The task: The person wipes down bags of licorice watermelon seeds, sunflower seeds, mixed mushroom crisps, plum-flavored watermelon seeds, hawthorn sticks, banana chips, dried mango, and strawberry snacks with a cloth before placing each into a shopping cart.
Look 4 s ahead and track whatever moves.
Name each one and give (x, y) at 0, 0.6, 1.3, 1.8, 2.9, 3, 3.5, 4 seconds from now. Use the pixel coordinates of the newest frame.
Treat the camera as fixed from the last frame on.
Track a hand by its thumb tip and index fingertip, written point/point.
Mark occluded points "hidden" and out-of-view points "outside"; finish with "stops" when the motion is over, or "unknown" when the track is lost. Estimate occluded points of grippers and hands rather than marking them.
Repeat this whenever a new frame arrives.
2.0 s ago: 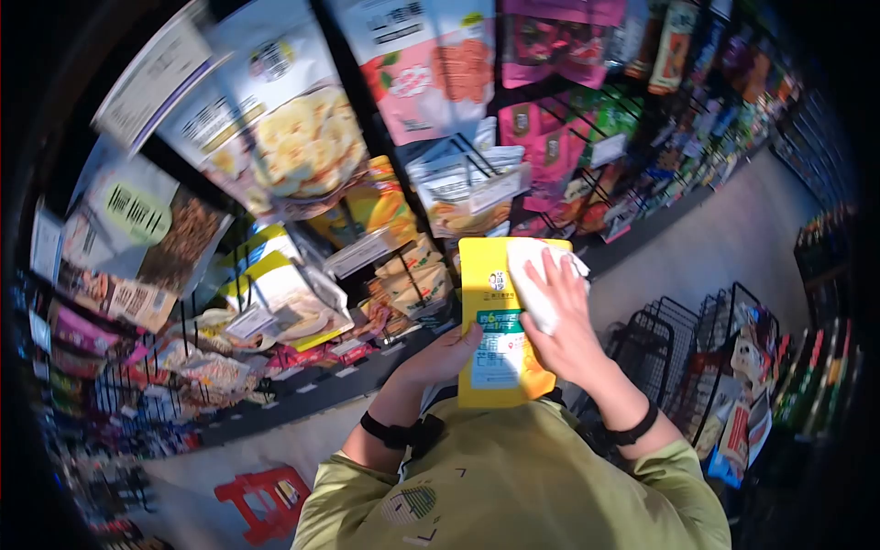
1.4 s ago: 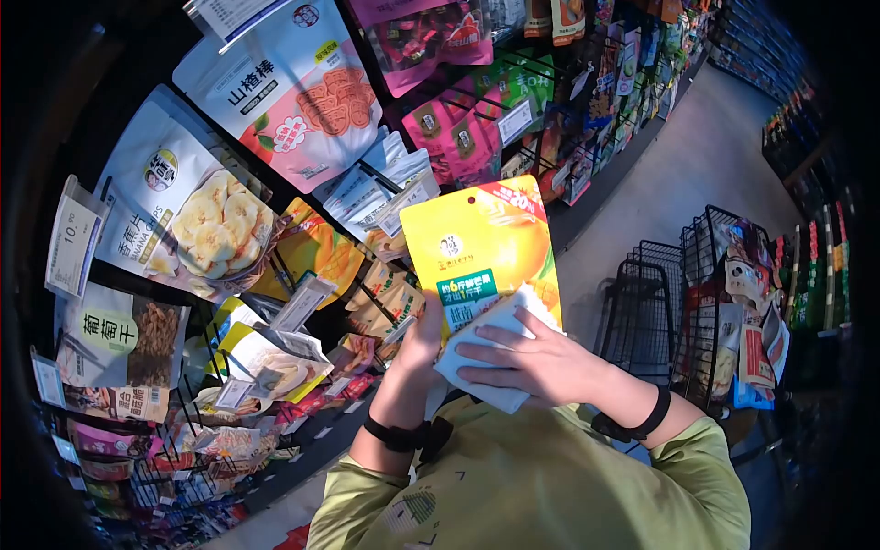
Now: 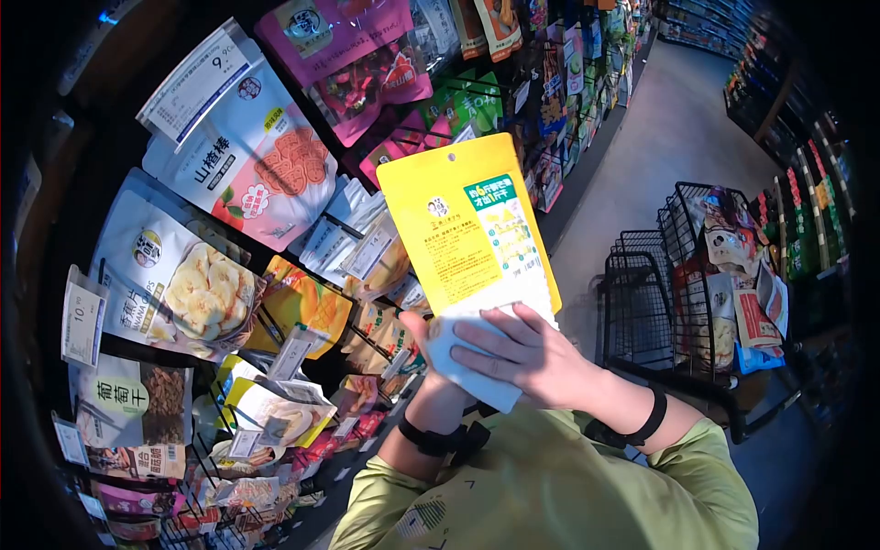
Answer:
yellow dried mango bag: (472, 247) (527, 269) (495, 266) (512, 253) (596, 260) (624, 274) (736, 296) (754, 287)
white cloth: (487, 344) (502, 289) (578, 305) (599, 298) (667, 310) (683, 320) (768, 338) (745, 225)
left hand: (382, 321)/(476, 267) (493, 373)/(518, 316) (456, 345)/(484, 285) (468, 276)/(481, 255) (568, 279)/(576, 265) (601, 288)/(608, 277) (738, 271)/(738, 266) (658, 236)/(657, 236)
right hand: (499, 379)/(464, 350) (517, 346)/(476, 297) (576, 270)/(543, 272) (585, 270)/(559, 260) (665, 283)/(646, 274) (685, 291)/(669, 283) (771, 326)/(769, 323) (745, 231)/(742, 228)

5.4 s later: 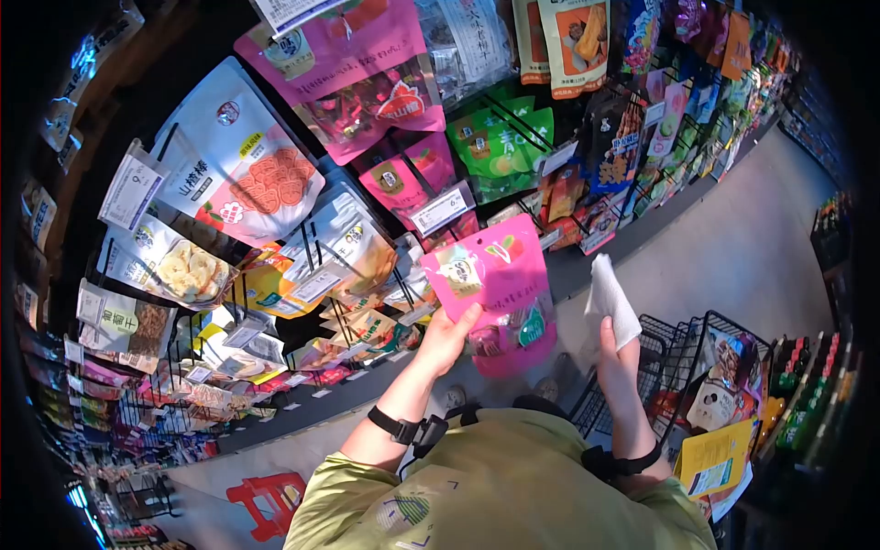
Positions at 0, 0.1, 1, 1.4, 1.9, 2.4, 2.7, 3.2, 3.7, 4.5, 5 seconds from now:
white cloth: (610, 304) (583, 307) (479, 377) (542, 357) (516, 426) (391, 415) (423, 399) (572, 412) (493, 444) (537, 450) (694, 426)
pink strawberry snack bag: (495, 296) (502, 307) (471, 316) (490, 382) (470, 383) (433, 368) (447, 392) (488, 415) (526, 383) (573, 381) (710, 373)
left hand: (476, 304)/(485, 296) (488, 323)/(497, 314) (432, 314)/(465, 315) (465, 345)/(489, 348) (443, 350)/(454, 338) (359, 344)/(440, 380) (371, 384)/(441, 380) (410, 414)/(477, 395) (438, 394)/(516, 373) (465, 384)/(530, 357) (670, 379)/(681, 362)
right hand: (604, 320)/(604, 296) (573, 336)/(586, 290) (476, 430)/(447, 381) (524, 383)/(541, 342) (507, 411)/(499, 395) (395, 453)/(373, 406) (418, 441)/(400, 393) (544, 431)/(572, 401) (468, 482)/(468, 447) (508, 492)/(519, 455) (684, 440)/(689, 424)

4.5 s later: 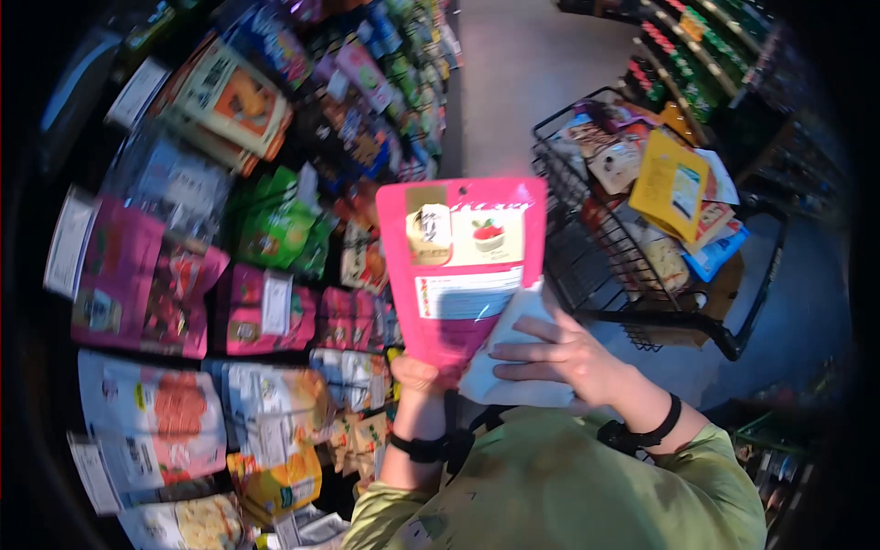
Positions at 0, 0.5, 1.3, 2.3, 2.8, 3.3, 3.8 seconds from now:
yellow dried mango bag: (671, 186) (671, 186) (671, 186) (671, 186) (671, 186) (576, 87) (543, 50)
white cloth: (517, 351) (601, 184) (607, 155) (681, 105) (694, 148) (667, 91) (629, 46)
pink strawberry snack bag: (461, 282) (558, 148) (586, 108) (558, 69) (537, 44) stops
black wire shopping cart: (639, 220) (639, 220) (639, 220) (639, 220) (600, 163) (582, 125) (554, 86)
left hand: (416, 381)/(433, 311) (540, 190)/(537, 174) (585, 147)/(587, 128) (553, 103)/(558, 87) (556, 83)/(556, 61) (563, 91)/(568, 74) (536, 59)/(527, 53)
right hand: (550, 400)/(508, 370) (609, 198)/(598, 189) (607, 175)/(605, 147) (678, 116)/(681, 98) (693, 156)/(719, 145) (666, 96)/(670, 91) (628, 52)/(633, 51)

